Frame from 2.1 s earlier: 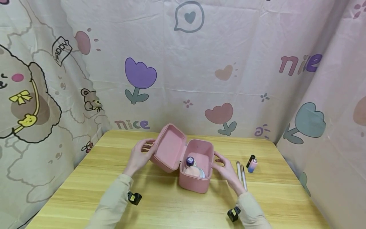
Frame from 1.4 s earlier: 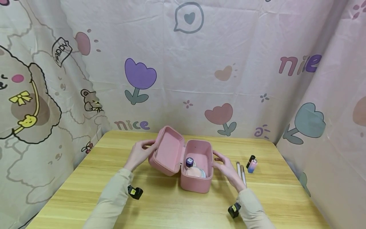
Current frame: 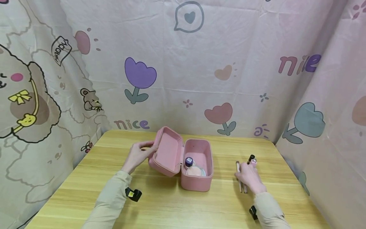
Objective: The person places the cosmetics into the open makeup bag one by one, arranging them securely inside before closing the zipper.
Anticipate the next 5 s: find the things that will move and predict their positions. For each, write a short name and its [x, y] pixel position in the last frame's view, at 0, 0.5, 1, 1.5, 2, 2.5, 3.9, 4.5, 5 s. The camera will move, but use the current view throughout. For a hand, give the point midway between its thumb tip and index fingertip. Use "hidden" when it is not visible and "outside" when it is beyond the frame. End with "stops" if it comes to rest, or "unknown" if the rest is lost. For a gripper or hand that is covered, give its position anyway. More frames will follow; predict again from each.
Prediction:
white makeup brush: [239, 177] [239, 176] [237, 176] [236, 175] [231, 165] [227, 150] [200, 153] [200, 157] [199, 160]
right hand: [237, 177] [237, 179] [236, 178] [233, 174] [227, 162] [222, 146] [194, 150] [194, 154] [194, 155]

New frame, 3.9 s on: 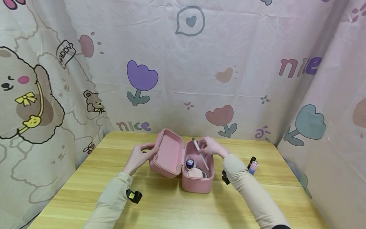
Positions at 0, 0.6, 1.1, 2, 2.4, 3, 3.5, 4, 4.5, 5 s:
white makeup brush: [201, 154] [201, 159] [200, 161] [199, 167] stops
slim silver cosmetic pencil: [245, 181] [245, 181] [245, 181] [245, 181] [245, 181] [245, 181] [245, 181] [247, 181] [246, 180] [240, 171]
right hand: [195, 151] [195, 156] [195, 156] [206, 147] [224, 156] [247, 179] [246, 179] [246, 180] [245, 179] [237, 170]

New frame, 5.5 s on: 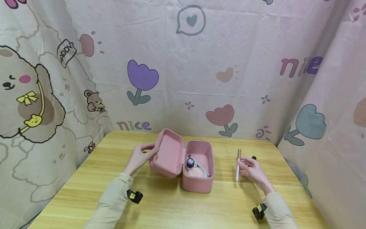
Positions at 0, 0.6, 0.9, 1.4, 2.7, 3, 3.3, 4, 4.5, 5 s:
slim silver cosmetic pencil: [238, 165] [234, 157] [232, 152] [228, 146] [203, 151] [202, 154] [202, 157] [201, 165] stops
right hand: [236, 163] [230, 155] [229, 149] [225, 141] [197, 148] [197, 152] [197, 155] [199, 150] [203, 148] [213, 148]

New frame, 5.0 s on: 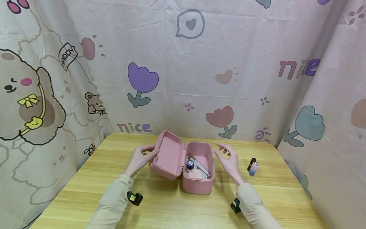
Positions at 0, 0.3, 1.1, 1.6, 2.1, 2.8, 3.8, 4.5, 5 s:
pink and blue lip gloss tube: [253, 169] [253, 169] [253, 169] [253, 169] [253, 168] [253, 169] [245, 166] [237, 158] [228, 152]
right hand: [213, 149] [223, 150] [259, 159] [253, 162] [252, 164] [253, 165] [248, 162] [240, 155] [233, 149]

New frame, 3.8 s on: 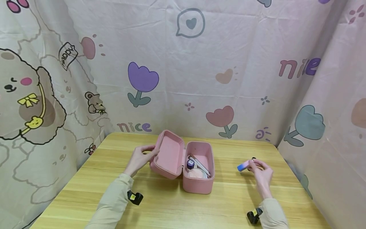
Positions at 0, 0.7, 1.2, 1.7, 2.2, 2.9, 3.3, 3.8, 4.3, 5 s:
pink and blue lip gloss tube: [245, 165] [237, 158] [229, 151] [218, 145] [208, 146] [203, 152] [202, 153] stops
right hand: [248, 161] [241, 155] [233, 148] [221, 142] [208, 141] [200, 147] [198, 149] [198, 150] [201, 147] [241, 145]

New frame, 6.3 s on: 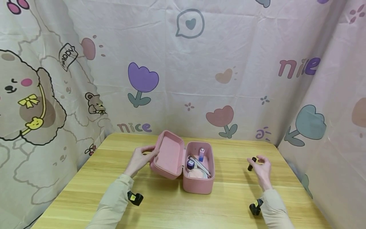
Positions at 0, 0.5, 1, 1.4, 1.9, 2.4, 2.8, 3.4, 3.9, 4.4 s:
black lipstick: [252, 164] [252, 164] [250, 163] [243, 157] [232, 151] [224, 147] [219, 148] [212, 150] [207, 157] [207, 159]
right hand: [251, 159] [251, 161] [252, 160] [246, 154] [236, 149] [228, 145] [222, 145] [211, 146] [204, 153] [202, 157]

